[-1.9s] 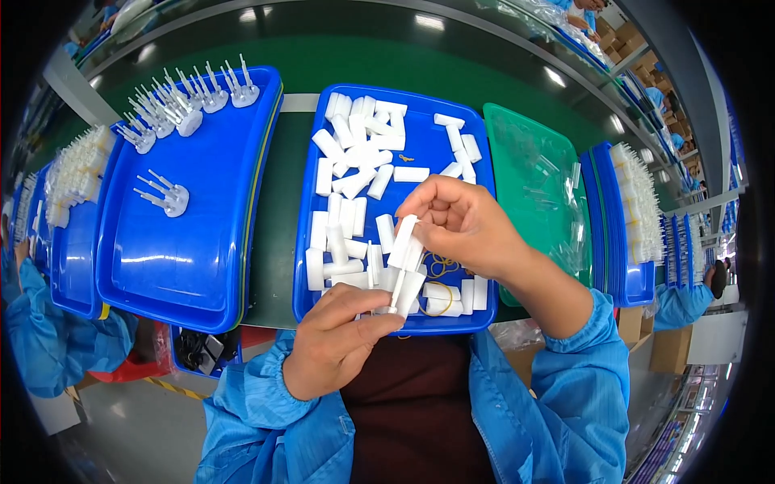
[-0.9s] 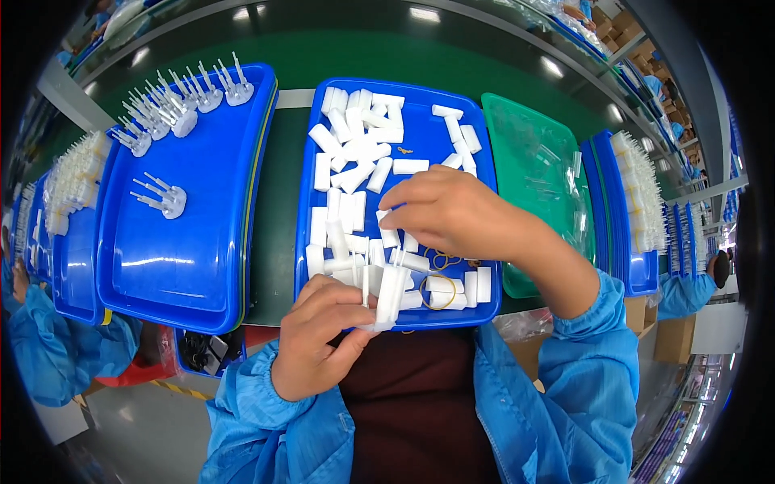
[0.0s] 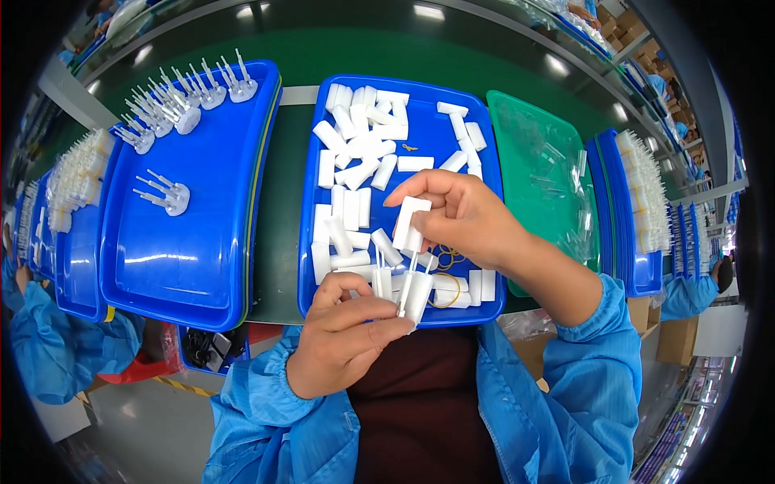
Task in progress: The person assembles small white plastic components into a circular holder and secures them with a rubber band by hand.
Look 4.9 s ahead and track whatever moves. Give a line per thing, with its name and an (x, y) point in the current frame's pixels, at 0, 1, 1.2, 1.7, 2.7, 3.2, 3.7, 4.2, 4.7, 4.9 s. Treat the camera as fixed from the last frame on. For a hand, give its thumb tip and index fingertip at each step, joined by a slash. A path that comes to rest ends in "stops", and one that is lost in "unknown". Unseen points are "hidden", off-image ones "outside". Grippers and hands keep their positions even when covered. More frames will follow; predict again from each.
round white pronged holder: (397, 302) (403, 309) (400, 315) (387, 306) (394, 305) (402, 308) (403, 311) (407, 316) (417, 312) (424, 305)
white plastic sleeve: (411, 224) (420, 286) (416, 298) (397, 295) (409, 295) (417, 302) (417, 305) (425, 311) hidden hidden
white plastic sleeve: (415, 230) (415, 230) (415, 230) (429, 233) (418, 214) (416, 234) (420, 255) (424, 277) (448, 296) (457, 287)
left hand: (388, 334)/(410, 325) (395, 337)/(410, 326) (398, 331)/(398, 316) (384, 333)/(383, 318) (390, 333)/(398, 319) (394, 336)/(406, 327) (393, 339)/(407, 329) (399, 345)/(410, 335) (399, 332)/(420, 330) (413, 332)/(424, 306)
right hand: (417, 223)/(390, 207) (433, 268)/(412, 259) (430, 284)/(412, 276) (444, 230)/(424, 219) (439, 216)/(430, 207) (439, 235)/(431, 227) (447, 260)/(432, 249) (451, 271)/(439, 267) (455, 297)/(447, 279) (457, 299)/(453, 276)

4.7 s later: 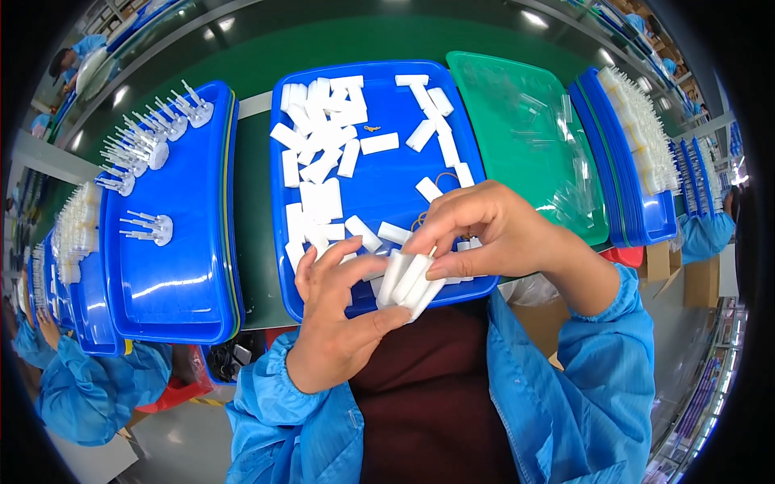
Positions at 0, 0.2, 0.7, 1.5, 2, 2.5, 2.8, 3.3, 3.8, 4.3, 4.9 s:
round white pronged holder: (400, 298) (402, 289) (419, 280) (396, 277) (383, 267) (384, 264) (381, 267) stops
white plastic sleeve: (411, 278) (417, 268) (430, 277) (392, 291) (383, 278) (390, 271) (387, 275) (386, 276) (383, 273) (381, 275) (392, 283)
clear plastic cover: hidden hidden hidden hidden (545, 174) (486, 212) (457, 236) (433, 249) (431, 251) (427, 252) (427, 261)
left hand: (389, 320)/(408, 315) (399, 319)/(400, 291) (425, 310)/(423, 252) (395, 300)/(383, 279) (386, 288)/(379, 267) (391, 286)/(383, 260) (392, 290)/(383, 264) (400, 288)/(390, 261) (400, 281)/(391, 258) (392, 276)/(391, 264) (403, 286)/(394, 261)
right hand: (435, 277)/(421, 259) (438, 278)/(427, 254) (445, 285)/(449, 270) (576, 196)/(576, 186) (542, 183)/(537, 165) (491, 228)/(490, 193) (465, 243)/(462, 207) (440, 247)/(433, 219) (440, 251)/(432, 229) (435, 256)/(425, 231) (442, 255)/(434, 233)

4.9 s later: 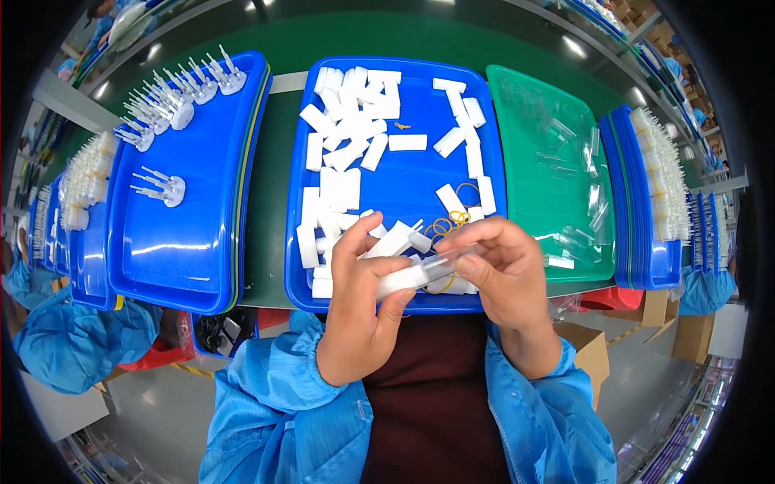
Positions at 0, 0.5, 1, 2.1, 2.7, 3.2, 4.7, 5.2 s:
round white pronged holder: (392, 269) (392, 286) (402, 289) (395, 258) (395, 264) (390, 262) (389, 264) (393, 280)
white plastic sleeve: (400, 282) (405, 299) hidden hidden hidden hidden hidden hidden
clear plastic cover: (438, 266) (413, 296) hidden hidden hidden hidden hidden hidden
clear plastic cover: hidden hidden hidden (515, 240) (449, 250) (446, 258) (439, 260) (412, 294)
left hand: (409, 286)/(405, 260) (425, 387)/(365, 255) (404, 311)/(405, 286) (411, 285)/(411, 254) (412, 287)/(408, 256) (412, 283)/(405, 256) (412, 288)/(401, 254) (400, 401)/(367, 229)
right hand: (454, 263)/(449, 239) (418, 299)/(421, 278) (432, 335)/(433, 318) (509, 245)/(517, 201) (452, 258)/(455, 215) (448, 265)/(452, 241) (442, 260)/(439, 247) (413, 300)/(414, 278)

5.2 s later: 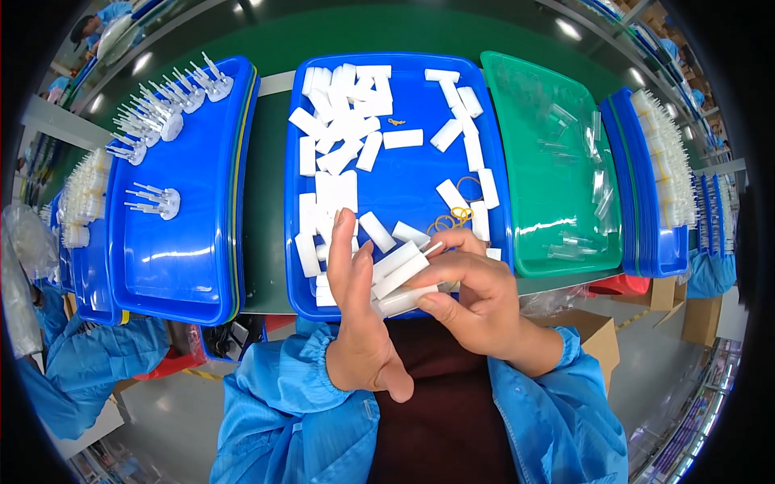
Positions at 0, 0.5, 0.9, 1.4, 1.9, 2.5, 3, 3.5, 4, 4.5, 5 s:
round white pronged holder: (392, 286) (403, 297) (396, 289) (393, 288) (400, 268) (395, 268) (395, 271) stops
clear plastic cover: hidden hidden hidden (562, 214) (526, 251) (459, 241) (448, 254) (444, 266) stops
left hand: (404, 409)/(362, 236) (403, 316)/(410, 288) (388, 307)/(392, 281) (394, 303)/(389, 279) (406, 288)/(404, 260) (405, 288)/(402, 260) (414, 293)/(403, 264) (413, 284)/(403, 265) stops
right hand: (416, 303)/(415, 281) (428, 339)/(429, 318) (576, 241)/(581, 232) (561, 224)/(565, 208) (518, 263)/(529, 240) (452, 256)/(457, 201) (449, 265)/(439, 223) (444, 276)/(445, 237) (447, 277)/(451, 245) (446, 277)/(446, 246) (447, 268)/(447, 235)

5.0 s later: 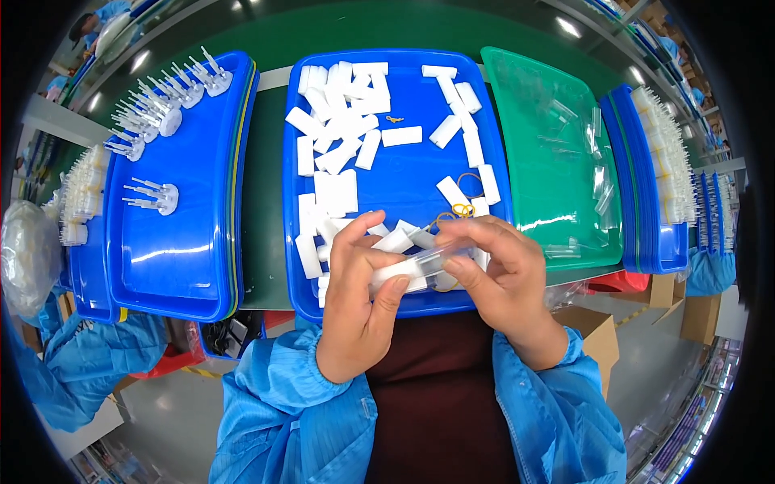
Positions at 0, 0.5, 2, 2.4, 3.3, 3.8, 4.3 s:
round white pronged holder: (391, 269) (392, 273) (387, 267) (388, 281) (406, 280) (398, 279) (401, 270)
clear plastic cover: (438, 259) (445, 258) (438, 266) (409, 291) hidden hidden hidden
clear plastic cover: hidden hidden hidden hidden hidden (574, 179) (491, 226)
left hand: (407, 278)/(403, 261) (410, 281)/(402, 265) (405, 282)/(396, 261) (398, 345)/(347, 216) (405, 302)/(396, 274) (401, 301)/(397, 275) (412, 294)/(416, 267)
right hand: (446, 262)/(445, 229) (450, 263)/(445, 239) (431, 275)/(437, 253) (412, 299)/(414, 277) (562, 207)/(574, 189) (572, 188)/(576, 168) (500, 230)/(494, 193)

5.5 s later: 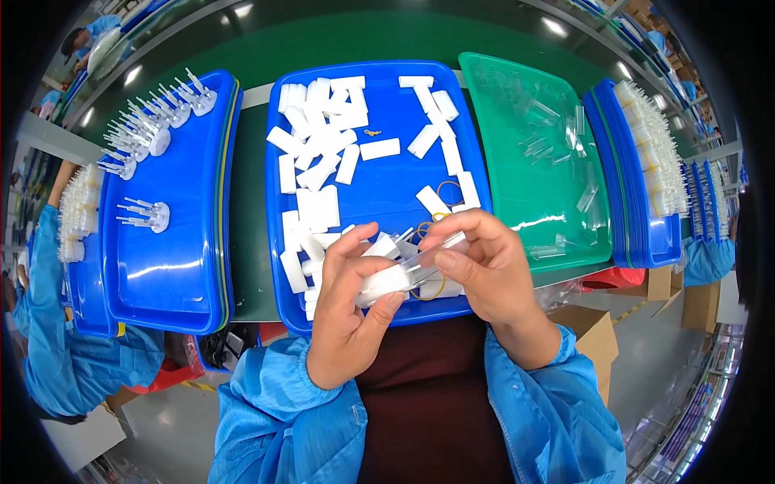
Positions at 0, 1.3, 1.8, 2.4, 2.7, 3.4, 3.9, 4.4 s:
round white pronged holder: (381, 275) (378, 279) (383, 275) (384, 281) (384, 288) (398, 289) stops
clear plastic cover: (434, 255) (430, 268) (438, 270) (428, 275) (401, 297) (414, 301) (416, 304) hidden
left hand: (400, 293)/(394, 268) (395, 286)/(392, 274) (403, 291)/(391, 270) (417, 324)/(398, 268) (417, 331)/(391, 275) (398, 305)/(401, 289) (406, 308)/(406, 293) (407, 317)/(399, 268)
right hand: (437, 261)/(430, 228) (431, 281)/(433, 250) (435, 275)/(433, 251) (430, 280)/(429, 259) (400, 306)/(399, 284) (436, 298)/(422, 283) (435, 305)/(431, 291) (446, 310)/(438, 309)

